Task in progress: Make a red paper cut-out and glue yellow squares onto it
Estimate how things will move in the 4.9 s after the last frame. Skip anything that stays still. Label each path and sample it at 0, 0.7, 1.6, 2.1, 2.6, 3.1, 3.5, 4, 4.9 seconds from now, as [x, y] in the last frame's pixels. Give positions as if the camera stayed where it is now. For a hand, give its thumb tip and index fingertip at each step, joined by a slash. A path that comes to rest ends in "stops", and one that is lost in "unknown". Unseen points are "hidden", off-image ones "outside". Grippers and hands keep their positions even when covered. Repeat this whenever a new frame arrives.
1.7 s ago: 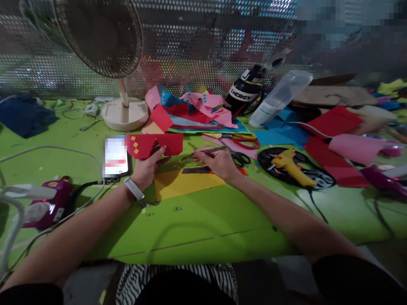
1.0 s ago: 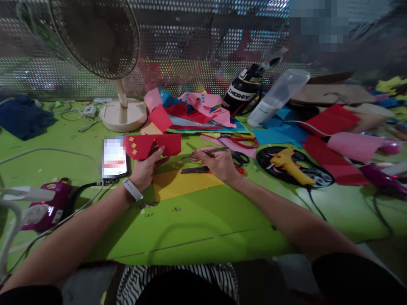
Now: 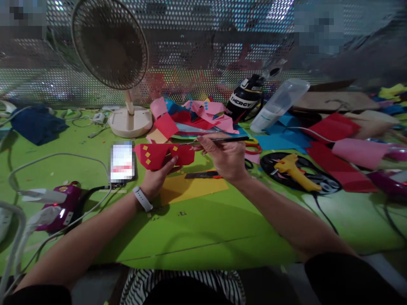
red paper cut-out: [164, 152] [166, 152] [166, 153] [168, 153] [168, 153] [170, 153] [172, 154] [172, 154] [163, 149]
metal tweezers: [215, 141] [216, 144] [217, 143] [216, 144] [218, 143] [213, 139] [211, 139] [213, 137] [212, 153]
right hand: [200, 140]/[196, 143] [199, 143]/[195, 145] [202, 142]/[198, 144] [200, 145]/[197, 145] [202, 144]/[199, 145] [205, 134]/[201, 141] [205, 132]/[202, 141] [209, 129]/[203, 137] [241, 143]/[235, 140]

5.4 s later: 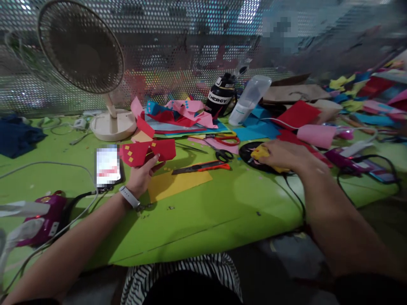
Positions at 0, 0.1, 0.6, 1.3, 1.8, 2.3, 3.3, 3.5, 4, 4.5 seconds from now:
yellow hot glue gun: [264, 155] [263, 154] [262, 155] [192, 145] [183, 152] [182, 155] [183, 157] [183, 157] [184, 158] [203, 152]
right hand: [254, 157]/[257, 151] [259, 160]/[263, 154] [262, 160]/[266, 158] [199, 157]/[200, 159] [180, 167]/[178, 167] [178, 167]/[178, 164] [177, 167]/[177, 166] [177, 168]/[177, 166] [178, 168]/[176, 166] [189, 161]/[191, 163]

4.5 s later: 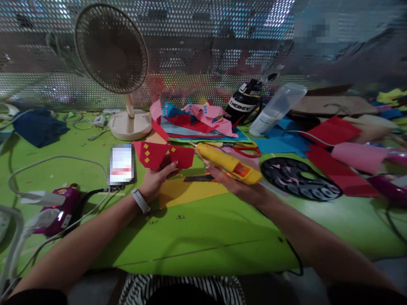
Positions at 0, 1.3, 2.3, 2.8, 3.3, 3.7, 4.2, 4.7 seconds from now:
metal tweezers: [210, 157] [210, 157] [235, 146] [235, 152] [237, 153] [236, 153] [210, 157] [203, 156]
yellow hot glue gun: [228, 164] [289, 174] stops
right hand: [208, 169]/[209, 172] [209, 155]/[213, 152] [223, 143]/[226, 149] [225, 151]/[221, 154] [223, 155]/[219, 158] [225, 153]/[221, 155] [201, 155]/[196, 155] [198, 154]/[193, 152]

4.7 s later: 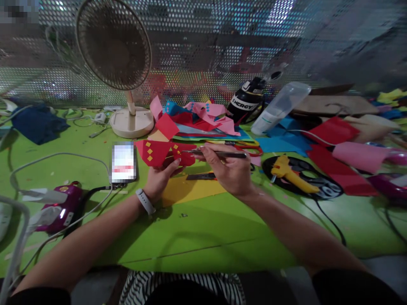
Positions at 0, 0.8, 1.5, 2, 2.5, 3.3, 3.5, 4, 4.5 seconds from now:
metal tweezers: [213, 153] [213, 155] [218, 151] [216, 149] [216, 150] [216, 149] [216, 148] [218, 147] [235, 139]
right hand: [202, 152]/[197, 150] [202, 153]/[197, 154] [206, 150]/[201, 148] [203, 150]/[201, 147] [204, 150]/[201, 149] [205, 146]/[201, 148] [206, 146]/[201, 148] [208, 144]/[203, 147] [227, 135]/[220, 135]

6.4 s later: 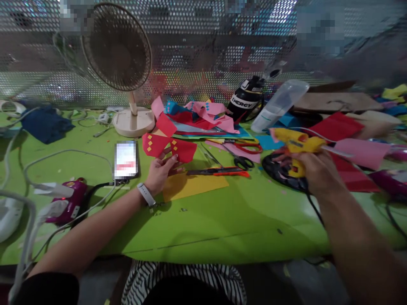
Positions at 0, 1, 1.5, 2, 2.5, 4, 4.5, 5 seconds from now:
metal tweezers: [212, 156] [212, 156] [212, 156] [212, 156] [212, 156] [212, 156] [210, 145] [215, 144]
yellow hot glue gun: hidden [208, 163] [208, 162] [207, 162] [207, 162] hidden [300, 174] [300, 174]
left hand: [179, 157]/[174, 148] [183, 159]/[180, 153] [183, 160]/[180, 154] [183, 160]/[181, 154] [183, 160]/[180, 154] [180, 156]/[174, 147] [177, 156]/[171, 149] [176, 157]/[170, 150]

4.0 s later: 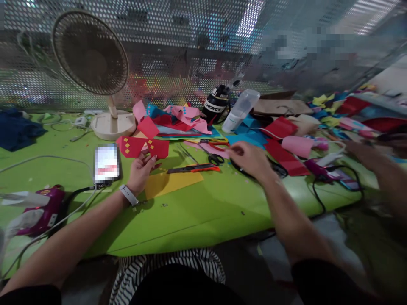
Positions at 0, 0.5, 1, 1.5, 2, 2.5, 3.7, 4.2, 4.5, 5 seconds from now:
red paper cut-out: [142, 147] [142, 148] [142, 149] [142, 148] [143, 148] [144, 149] [144, 147] [147, 148] [154, 149] [155, 149]
metal tweezers: [189, 155] [186, 146] [189, 146] [188, 157] [184, 160] [181, 162] [187, 160] [192, 153] stops
small yellow paper square: [150, 141] [148, 143] [148, 145] [148, 145] [149, 144] [149, 145] [149, 144] [153, 144] [160, 146] [162, 146]
small yellow paper square: [152, 147] [150, 148] [150, 150] [149, 149] [150, 149] [151, 149] [151, 149] [155, 149] [161, 152] [162, 152]
left hand: [159, 157]/[154, 149] [157, 158]/[151, 152] [156, 159]/[151, 152] [156, 159]/[150, 152] [156, 159]/[150, 153] [157, 159]/[151, 153] [157, 159]/[152, 152] [160, 160]/[155, 151] [164, 162]/[161, 154] [166, 163]/[162, 154]
right hand: [226, 152]/[229, 152] [194, 147]/[185, 146] [189, 146]/[187, 146] [179, 160]/[178, 161] [174, 162]/[173, 163] [174, 164]/[171, 165] [177, 162]/[175, 163] [183, 153]/[182, 155] stops

